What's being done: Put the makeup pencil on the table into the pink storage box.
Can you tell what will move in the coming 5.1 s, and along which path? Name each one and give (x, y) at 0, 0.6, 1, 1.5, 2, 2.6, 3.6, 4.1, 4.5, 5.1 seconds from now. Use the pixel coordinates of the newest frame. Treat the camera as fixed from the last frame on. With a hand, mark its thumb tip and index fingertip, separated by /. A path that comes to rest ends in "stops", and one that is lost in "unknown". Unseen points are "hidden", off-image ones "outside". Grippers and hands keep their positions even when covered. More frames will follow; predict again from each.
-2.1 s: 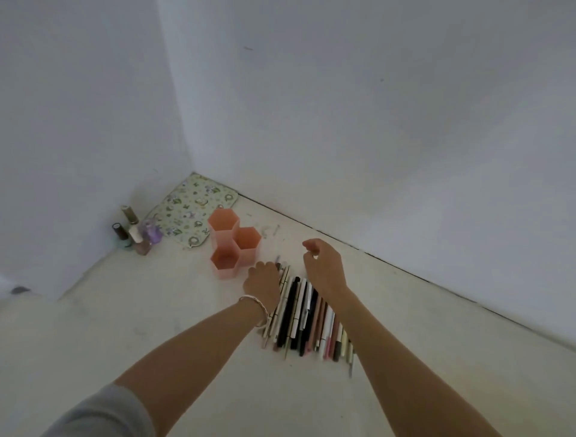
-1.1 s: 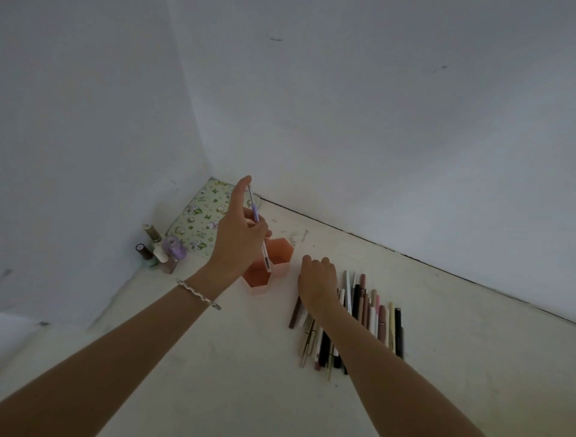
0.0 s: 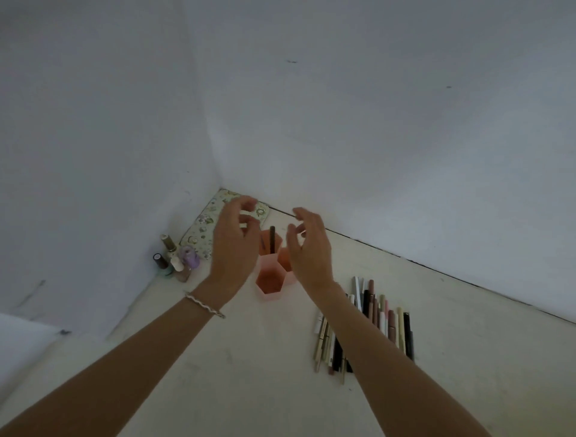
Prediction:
white patterned pencil: (320, 321) (326, 276) (330, 249) (259, 204) (259, 239) hidden hidden hidden hidden hidden
beige banded pencil: (324, 341) (324, 341) (324, 341) (351, 268) (307, 210) (279, 237) (279, 237) (279, 237) hidden hidden
cream and gold pencil: (320, 339) (320, 339) (320, 339) (320, 339) (320, 339) (320, 339) (298, 229) hidden hidden hidden
slim gold pencil: hidden hidden hidden (323, 323) (323, 323) (323, 323) (319, 297) (320, 215) (284, 236) (274, 241)
left hand: (250, 220)/(257, 203) (324, 292)/(320, 280) (331, 258)/(322, 233) (261, 203)/(243, 173) (239, 235)/(244, 219) (318, 282)/(326, 277) (286, 209)/(281, 179) (253, 218)/(248, 200) (237, 228)/(244, 211) (321, 306)/(319, 293)
right hand: (292, 226)/(292, 211) (385, 263)/(379, 244) (347, 277)/(343, 271) (369, 232)/(366, 233) (341, 181)/(337, 176) (355, 221)/(350, 210) (339, 264)/(343, 271) (360, 180)/(355, 181) (295, 218)/(293, 216) (406, 256)/(398, 250)

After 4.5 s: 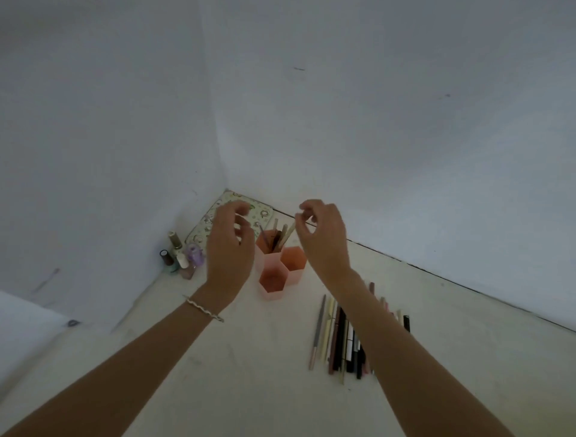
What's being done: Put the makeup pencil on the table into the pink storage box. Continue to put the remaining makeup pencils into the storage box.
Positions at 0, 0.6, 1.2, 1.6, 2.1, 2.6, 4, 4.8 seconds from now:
slim gold pencil: (287, 235) (277, 241) hidden hidden hidden hidden hidden hidden
gray pencil with pink tip: (318, 332) (318, 332) (327, 281) (319, 269) (269, 232) hidden hidden hidden
pale yellow pencil: (326, 330) (326, 330) (326, 330) (331, 322) (332, 223) (282, 238) hidden hidden
slim white pencil: (331, 331) (331, 331) (331, 331) (331, 331) (331, 331) (331, 331) (398, 282) (268, 232)
gray pencil with silver ends: (415, 367) (415, 367) hidden hidden hidden hidden (421, 377) (352, 237)
left hand: (242, 225)/(250, 209) (322, 306)/(320, 293) (327, 267)/(331, 235) (319, 253)/(321, 222) (260, 224)/(257, 211) (264, 224)/(272, 211) (378, 280)/(377, 275) (259, 224)/(259, 209)
right hand: (299, 217)/(297, 215) (406, 258)/(398, 251) (330, 292)/(332, 293) (333, 278)/(336, 281) (355, 199)/(355, 194) (296, 230)/(295, 219) (414, 336)/(411, 330) (367, 214)/(380, 202)

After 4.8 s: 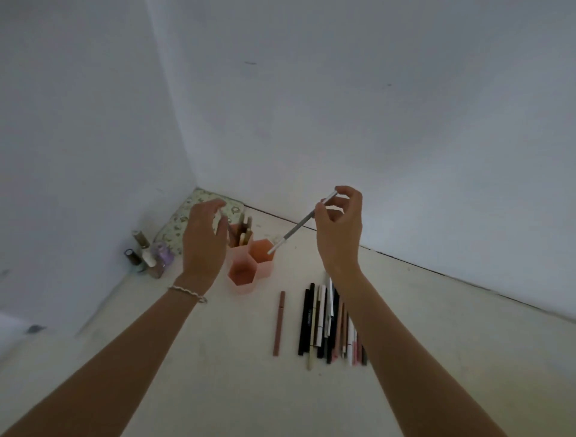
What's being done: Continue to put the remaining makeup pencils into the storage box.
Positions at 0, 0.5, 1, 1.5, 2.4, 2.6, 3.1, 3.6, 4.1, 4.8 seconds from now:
gray pencil with silver ends: (301, 223) (246, 230) hidden hidden hidden hidden hidden hidden hidden hidden
rose brown pencil: (279, 323) (279, 323) (279, 323) (354, 261) (232, 223) hidden hidden hidden hidden hidden
black pencil with cream cap: (376, 326) (376, 326) (376, 326) (376, 326) (320, 222) (285, 201) (244, 229) hidden hidden hidden
black pencil: (303, 322) (303, 322) (303, 322) (303, 322) (303, 322) (303, 322) (303, 322) (303, 322) (325, 273) (223, 209)
yellow pencil with clear cap: (370, 327) (370, 327) (370, 327) (370, 327) (370, 327) (370, 327) (370, 327) (370, 327) (371, 338) (331, 233)
left hand: (223, 218)/(222, 204) (193, 223)/(202, 207) (300, 297)/(296, 285) (339, 261)/(344, 243) (221, 215)/(222, 199) (208, 219)/(207, 204) (207, 210)/(215, 195) (305, 300)/(301, 293) (320, 266)/(317, 247) (214, 195)/(206, 172)
right hand: (324, 202)/(335, 190) (250, 228)/(248, 215) (370, 253)/(367, 233) (388, 307)/(384, 309) (330, 213)/(345, 197) (295, 192)/(313, 175) (252, 232)/(251, 219) (390, 266)/(383, 250) (372, 309)/(371, 315) (345, 217)/(352, 201)

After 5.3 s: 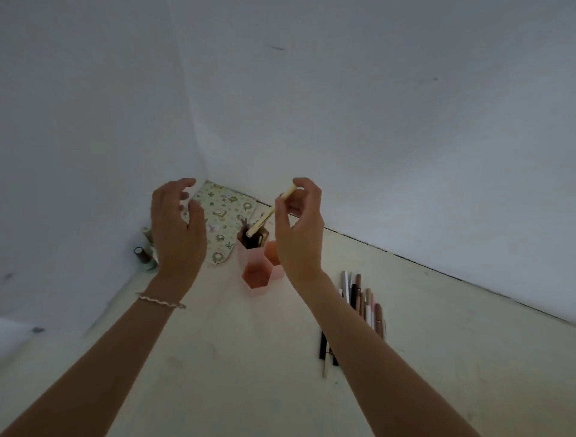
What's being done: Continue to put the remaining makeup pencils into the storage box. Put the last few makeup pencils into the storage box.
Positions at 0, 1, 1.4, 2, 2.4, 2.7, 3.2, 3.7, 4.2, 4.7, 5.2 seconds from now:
yellow pencil with clear cap: (271, 212) (246, 234) (246, 234) hidden hidden hidden hidden hidden hidden hidden hidden
black pencil: (323, 345) (323, 345) (344, 292) (244, 208) (245, 236) (245, 236) (245, 236) (245, 236) (245, 236) hidden hidden
cream pencil with dark cap: (391, 346) (391, 346) (393, 358) (376, 251) (290, 209) (253, 223) hidden hidden hidden hidden hidden
long slim gold pencil: (328, 338) (328, 338) (328, 338) (328, 338) (328, 338) (328, 338) (328, 338) (343, 301) (363, 253) (249, 215) (225, 194)
dusty rose pencil: (378, 336) (378, 336) (378, 336) (378, 336) (378, 336) (378, 336) (378, 336) (378, 336) (395, 334) (376, 244) (314, 221)
left hand: (189, 201)/(192, 183) (326, 304)/(320, 292) (337, 274)/(337, 244) (234, 196)/(216, 163) (220, 223)/(221, 211) (201, 218)/(208, 203) (323, 304)/(322, 296) (321, 309)/(318, 301) (361, 246)/(360, 204) (243, 208)/(233, 174) (222, 194)/(201, 161)
right hand: (281, 200)/(290, 182) (428, 298)/(422, 281) (383, 314)/(386, 314) (375, 230)/(382, 212) (301, 200)/(312, 175) (258, 225)/(255, 209) (387, 252)/(385, 229) (410, 312)/(406, 296) (399, 328)/(395, 308) (378, 237)/(400, 209) (318, 217)/(332, 189)

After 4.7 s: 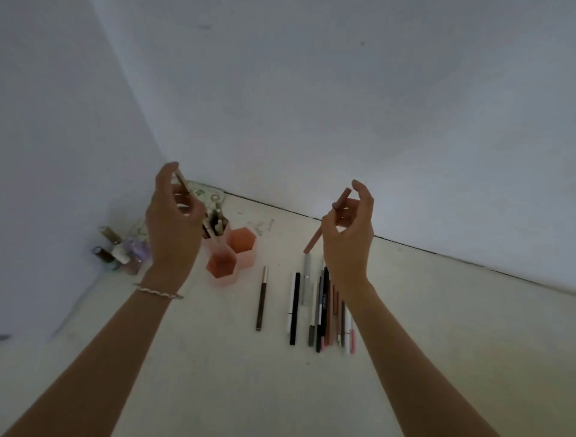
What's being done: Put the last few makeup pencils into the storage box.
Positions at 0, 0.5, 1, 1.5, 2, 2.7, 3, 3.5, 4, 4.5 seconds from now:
long slim gold pencil: (194, 203) (161, 182) hidden hidden hidden hidden hidden hidden hidden hidden
dusty rose pencil: (327, 221) (263, 203) (230, 196) hidden hidden hidden hidden hidden hidden hidden
brown pencil with silver cap: (262, 298) (262, 298) (262, 298) (262, 298) (280, 282) (315, 251) (246, 207) (244, 232) stops
thick white pencil: (347, 330) (347, 330) (347, 330) (347, 330) (347, 330) (360, 323) (343, 246) (279, 219) (239, 234) (239, 234)
white pencil with thin band: (291, 305) (291, 305) (291, 305) (291, 305) (291, 305) (291, 305) (291, 305) (291, 305) (291, 305) (292, 270)
left hand: (192, 197)/(175, 163) (164, 183)/(134, 151) (161, 225)/(160, 203) (226, 260)/(229, 259) (271, 283)/(274, 257) (321, 244)/(317, 209) (245, 197)/(239, 177) (214, 191)/(215, 168) (273, 246)/(277, 235) (297, 278)/(288, 266)
right hand: (333, 215)/(349, 183) (268, 199)/(276, 169) (241, 191)/(249, 162) (239, 213)/(238, 199) (370, 248)/(367, 228) (358, 285)/(367, 297) (358, 224)/(357, 216) (288, 209)/(291, 197) (319, 226)/(317, 201) (413, 272)/(409, 252)

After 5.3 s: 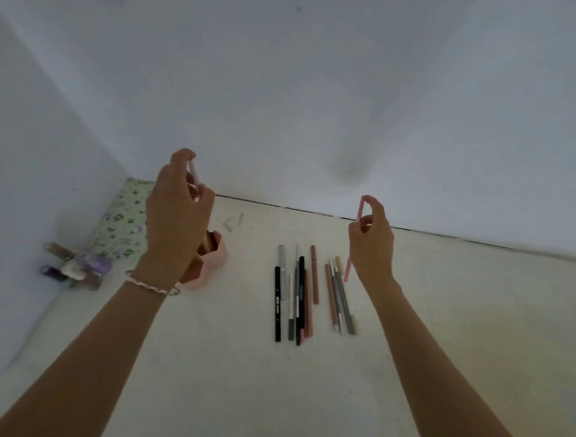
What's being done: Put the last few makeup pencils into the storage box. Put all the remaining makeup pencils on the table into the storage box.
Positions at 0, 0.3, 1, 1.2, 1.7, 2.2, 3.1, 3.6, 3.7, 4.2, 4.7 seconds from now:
white pencil with thin band: (194, 178) (202, 230) hidden hidden hidden hidden hidden hidden hidden hidden hidden
pink and silver pencil: (355, 239) (289, 211) (216, 221) stops
black pencil with white lettering: (277, 304) (277, 304) (277, 304) (277, 304) (281, 282) (296, 218) (199, 232) stops
beige and silver pencil: (347, 296) (347, 296) (347, 296) (347, 296) (347, 296) (341, 269) (217, 208) (212, 226) stops
thick silver pencil: (283, 272) (283, 272) (283, 272) (283, 272) (283, 272) (283, 272) (283, 272) (283, 272) (283, 272) (295, 229) (287, 229)
slim dark gray pencil: (345, 303) (345, 303) (345, 303) (345, 303) (345, 303) (345, 303) (345, 303) (345, 303) (345, 303) (345, 303) (346, 290)
left hand: (202, 184)/(193, 156) (196, 213)/(190, 196) (244, 246)/(246, 236) (280, 276)/(272, 270) (292, 262)/(279, 252) (295, 195)/(283, 167) (133, 176)/(137, 148) (255, 247)/(259, 238) (272, 260)/(271, 252) (302, 245)/(290, 202) (287, 219)/(279, 188)
right hand: (358, 225)/(364, 196) (304, 199)/(319, 170) (290, 208)/(290, 179) (349, 229)/(348, 201) (379, 266)/(375, 248) (345, 275)/(348, 274) (224, 203)/(238, 171) (315, 220)/(314, 193) (345, 231)/(341, 206) (369, 274)/(362, 263) (347, 275)/(349, 266)

